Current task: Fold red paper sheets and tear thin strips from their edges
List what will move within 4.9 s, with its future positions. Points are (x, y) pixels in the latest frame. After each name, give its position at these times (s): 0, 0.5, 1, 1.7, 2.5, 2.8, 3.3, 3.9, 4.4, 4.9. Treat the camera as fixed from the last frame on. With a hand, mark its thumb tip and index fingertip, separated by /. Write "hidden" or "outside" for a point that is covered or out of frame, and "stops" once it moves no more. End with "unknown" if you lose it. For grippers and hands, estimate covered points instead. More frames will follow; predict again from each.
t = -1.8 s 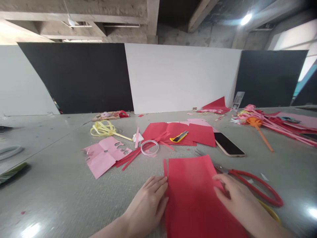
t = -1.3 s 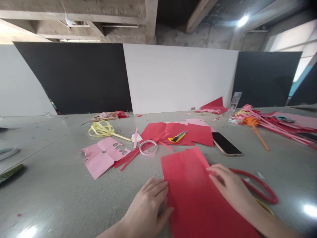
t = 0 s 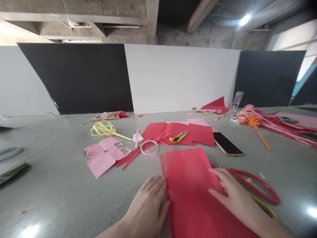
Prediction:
large red paper sheet: (196, 193) (194, 194) (193, 192) (195, 191) (196, 188) (191, 187) (191, 190) (191, 187) (193, 190) (195, 193)
left hand: (166, 202)/(172, 184) (167, 200)/(173, 187) (166, 199)/(172, 185) (171, 205)/(176, 198) (169, 202)/(174, 189) (167, 201)/(173, 190) (168, 198)/(173, 190) (169, 200)/(175, 201) (167, 202)/(175, 202) (166, 202)/(174, 204)
right hand: (214, 184)/(209, 171) (210, 183)/(206, 182) (212, 185)/(207, 181) (213, 183)/(207, 180) (215, 187)/(207, 176) (208, 183)/(203, 181) (210, 186)/(206, 186) (210, 185)/(204, 178) (213, 191)/(208, 185) (216, 198)/(211, 192)

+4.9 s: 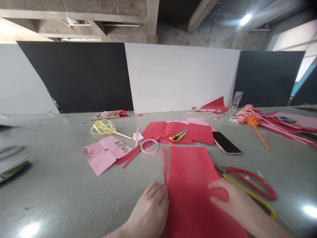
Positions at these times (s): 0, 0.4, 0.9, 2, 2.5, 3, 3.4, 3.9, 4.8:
large red paper sheet: (194, 190) (197, 192) (195, 182) (198, 191) (197, 184) (195, 186) (197, 187) (193, 180) (196, 188)
left hand: (166, 199)/(174, 200) (166, 199)/(173, 202) (169, 199)/(176, 198) (170, 199)/(177, 195) (170, 200)/(177, 192) (171, 200)/(177, 196) (171, 200)/(177, 195) (169, 202)/(175, 191) (170, 200)/(177, 200)
right hand: (214, 195)/(210, 189) (218, 199)/(213, 192) (213, 178)/(208, 168) (221, 194)/(217, 189) (218, 187)/(212, 174) (215, 187)/(212, 184) (218, 191)/(215, 187) (217, 190)/(210, 178) (219, 199)/(216, 200)

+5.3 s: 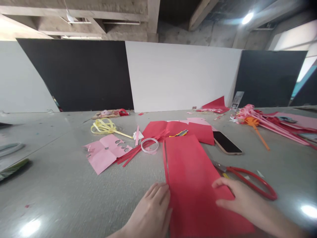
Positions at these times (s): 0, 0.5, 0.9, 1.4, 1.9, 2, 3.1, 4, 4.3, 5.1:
large red paper sheet: (196, 184) (191, 178) (195, 180) (195, 181) (196, 183) (196, 177) (202, 177) (204, 177) (205, 178) (207, 179)
thin red paper strip: (166, 172) (166, 172) (167, 174) (168, 176) (168, 177) (172, 177) (175, 175) stops
left hand: (169, 205)/(177, 197) (174, 208)/(180, 201) (175, 209)/(180, 201) (177, 211)/(179, 199) (178, 211)/(181, 198) (179, 213)/(183, 207) (176, 233)/(189, 210) (178, 237)/(191, 211) outside/(190, 211) outside/(189, 209)
right hand: (219, 197)/(214, 187) (217, 186)/(210, 177) (221, 195)/(215, 185) (223, 200)/(214, 180) (225, 201)/(217, 182) (225, 194)/(216, 176) (227, 194)/(218, 178) (232, 200)/(223, 179) (233, 201)/(223, 180) (237, 205)/(224, 181)

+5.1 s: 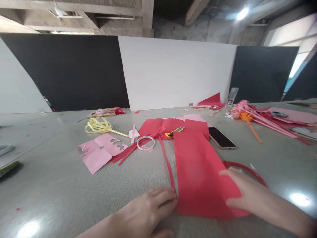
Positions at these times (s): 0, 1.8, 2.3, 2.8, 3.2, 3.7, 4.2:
large red paper sheet: (201, 175) hidden (192, 178) (192, 178) (192, 178) (192, 178) (188, 178)
thin red paper strip: (170, 174) (158, 174) (158, 174) (158, 174) (157, 185) (152, 190) (101, 103)

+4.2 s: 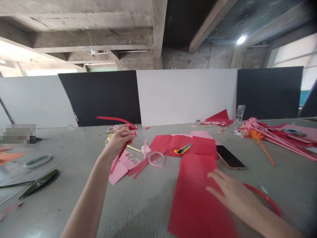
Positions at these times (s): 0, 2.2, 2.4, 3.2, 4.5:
large red paper sheet: (198, 194) (198, 183) (198, 183) (198, 183) (200, 186)
thin red paper strip: (130, 127) (151, 159) (152, 158) hidden (145, 164)
white tape roll: (157, 158) hidden (174, 145) (178, 142) (163, 154)
left hand: (136, 136)/(136, 137) (150, 152)/(149, 150) (151, 153)/(150, 151) unknown

